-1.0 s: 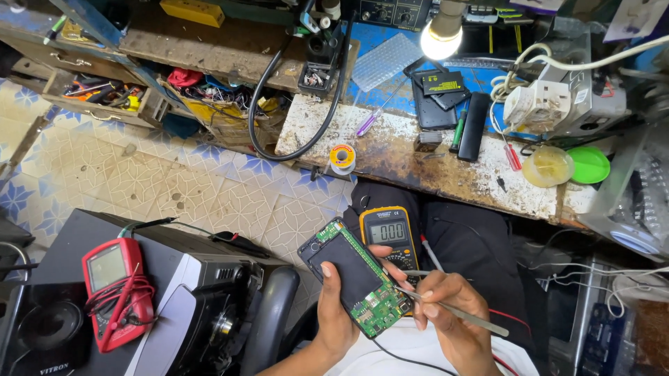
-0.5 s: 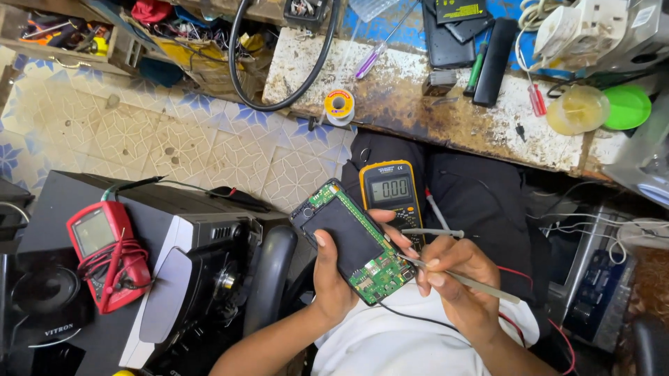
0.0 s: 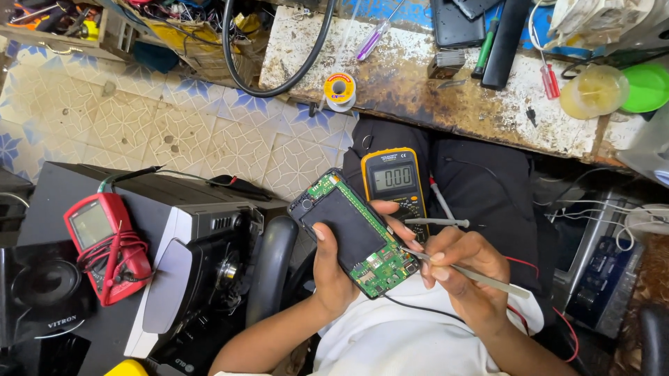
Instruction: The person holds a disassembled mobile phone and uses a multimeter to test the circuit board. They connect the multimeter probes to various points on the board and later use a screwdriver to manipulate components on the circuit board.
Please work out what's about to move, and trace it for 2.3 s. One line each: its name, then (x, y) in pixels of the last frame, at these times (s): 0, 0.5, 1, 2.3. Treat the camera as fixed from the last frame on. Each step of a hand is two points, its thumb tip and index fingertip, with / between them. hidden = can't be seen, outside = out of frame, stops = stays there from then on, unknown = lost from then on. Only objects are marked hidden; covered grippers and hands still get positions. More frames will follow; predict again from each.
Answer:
metal tweezers: (466, 273) (469, 279) (478, 274) (434, 240)
left hand: (317, 227)/(393, 208) (315, 227)/(397, 210) (320, 225)/(395, 209) (350, 207)/(398, 197)
right hand: (438, 269)/(438, 265) (443, 275)/(443, 270) (455, 268)/(452, 257) outside

